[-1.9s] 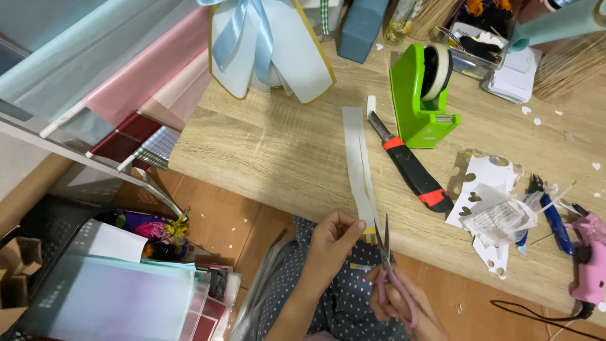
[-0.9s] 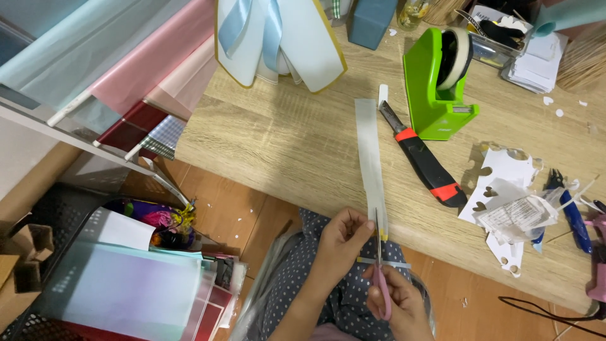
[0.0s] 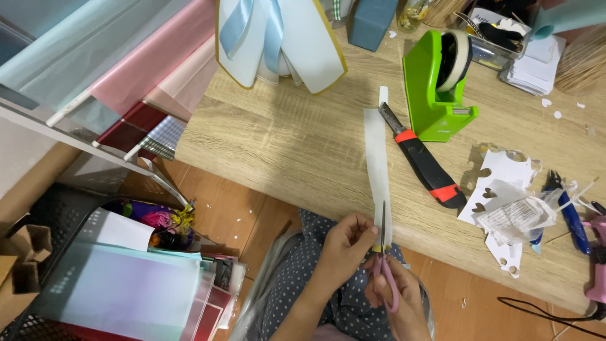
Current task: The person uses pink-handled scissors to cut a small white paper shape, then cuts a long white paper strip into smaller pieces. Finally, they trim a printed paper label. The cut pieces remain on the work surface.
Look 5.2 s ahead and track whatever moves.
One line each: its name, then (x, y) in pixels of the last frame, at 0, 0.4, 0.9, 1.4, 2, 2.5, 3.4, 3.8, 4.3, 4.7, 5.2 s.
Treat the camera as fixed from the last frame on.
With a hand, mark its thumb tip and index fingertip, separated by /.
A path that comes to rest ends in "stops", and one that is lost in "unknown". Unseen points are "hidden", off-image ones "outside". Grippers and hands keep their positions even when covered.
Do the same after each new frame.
long white paper strip: (378, 178) (378, 179) (378, 182) (383, 192) (384, 197) (382, 199) (386, 217) (383, 220) (386, 227) (383, 230) (388, 232)
left hand: (376, 228)/(373, 237) (377, 228)/(373, 237) (373, 219)/(375, 223) (379, 223)/(376, 235) (383, 232)/(377, 242) (381, 225)/(376, 234) (382, 231)/(377, 241) (381, 216)/(380, 226) (383, 228)/(380, 238) (381, 217)/(378, 226) (382, 216)/(380, 226)
right hand: (377, 275)/(365, 265) (375, 273)/(365, 265) (375, 281)/(367, 274) (378, 281)/(368, 275) (381, 275)/(368, 264) (376, 279)/(367, 273) (377, 274)/(368, 271) (375, 285)/(369, 278) (380, 273)/(378, 280) (375, 279)/(369, 275) (379, 273)/(374, 271)

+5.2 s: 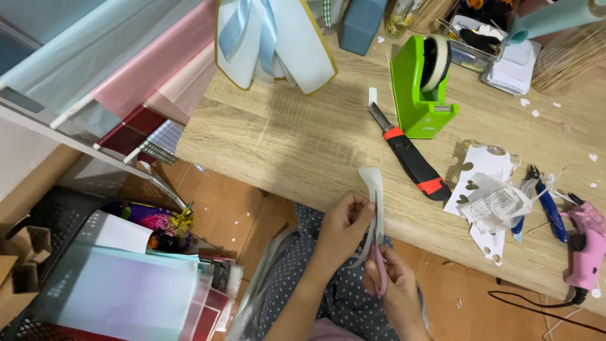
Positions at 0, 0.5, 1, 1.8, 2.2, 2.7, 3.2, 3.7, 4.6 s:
pink-handled scissors: (377, 246) (376, 253) (378, 248) (383, 260) (377, 265) (378, 261) (373, 259) (375, 253) (501, 244)
long white paper strip: (377, 220) (373, 220) (378, 217) (383, 215) (380, 213) (377, 208) (377, 210) (379, 213) (398, 222)
left hand: (372, 205)/(370, 215) (367, 198)/(369, 205) (372, 207)/(370, 217) (382, 202)/(376, 210) (374, 201)/(372, 209) (372, 205)/(368, 214) (372, 206)/(366, 216) (370, 210)/(373, 187) (394, 221)/(388, 229)
right hand: (370, 261)/(365, 260) (366, 272)/(360, 261) (370, 262)/(364, 257) (373, 276)/(368, 264) (369, 279)/(361, 270) (368, 275)/(362, 264) (362, 275)/(358, 264) (368, 271)/(362, 260) (446, 262)/(456, 248)

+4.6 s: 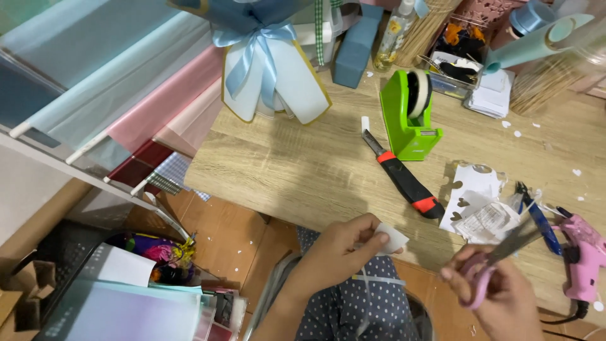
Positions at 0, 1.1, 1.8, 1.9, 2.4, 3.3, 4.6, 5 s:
pink-handled scissors: (492, 259) outside outside outside outside (590, 192) (551, 231) outside
long white paper strip: (390, 240) (523, 183) outside outside outside (505, 165) stops
printed paper label: (487, 222) (487, 222) (487, 222) (487, 222) (487, 222) (487, 222) (473, 251) (537, 237)
white paper with heart cutouts: (471, 190) (471, 190) (471, 190) (471, 190) (471, 190) (471, 190) (446, 219) (451, 214)
left hand: (387, 238)/(382, 246) (419, 251)/(428, 253) (301, 218)/(309, 217) (300, 220)/(309, 217) (300, 229)/(309, 226) (331, 227)/(341, 227) (441, 233)/(419, 251) (441, 226)/(423, 248)
right hand: (442, 278)/(451, 264) outside outside outside outside (558, 213)/(567, 200) (503, 246)/(519, 242) (577, 233)/(594, 228)

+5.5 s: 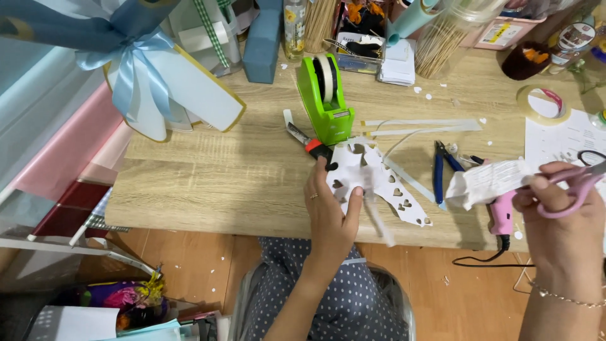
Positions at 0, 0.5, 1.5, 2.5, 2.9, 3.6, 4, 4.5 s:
pink-handled scissors: (582, 180) (435, 201) (334, 272) (339, 258) (324, 269) (328, 263) (336, 258) (338, 251)
printed paper label: (490, 182) (356, 211) (306, 224) (311, 220) (309, 216) (305, 217) (313, 216) (327, 216)
white paper with heart cutouts: (365, 177) (345, 176) stops
left hand: (357, 190)/(323, 160) (346, 219)/(344, 210) (289, 226)/(284, 224) (295, 226)/(292, 223) (291, 221)/(287, 227) (288, 222)/(288, 227) (296, 221)/(292, 227) (309, 223)/(304, 223)
right hand: (530, 180)/(542, 173) (394, 227)/(396, 208) (317, 294)/(316, 253) (326, 288)/(329, 265) (308, 292)/(308, 264) (312, 289)/(314, 262) (321, 290)/(322, 258) (323, 275)/(343, 278)

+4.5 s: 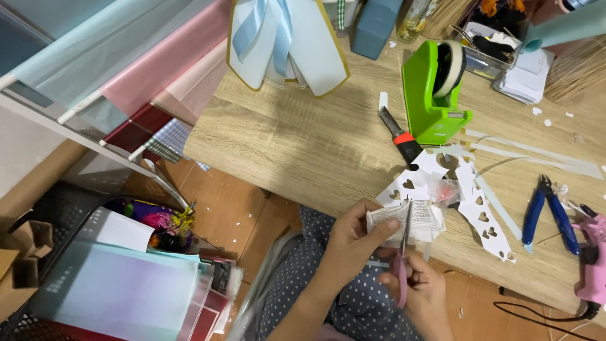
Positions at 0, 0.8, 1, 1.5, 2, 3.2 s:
pink-handled scissors: (401, 258) (387, 263) (391, 269) (390, 266) (384, 266) (389, 269)
printed paper label: (406, 220) (399, 208) (402, 214) (404, 222) (398, 221) (418, 219)
left hand: (395, 223)/(387, 221) (387, 213)/(366, 224) (389, 216)/(369, 229) (390, 221)/(376, 230) (382, 226)/(377, 225) (388, 221)/(379, 230)
right hand: (379, 276)/(398, 286) (369, 284)/(367, 254) (372, 287)/(379, 274) (366, 289)/(372, 264) (361, 287)/(371, 258) (375, 293)/(368, 252)

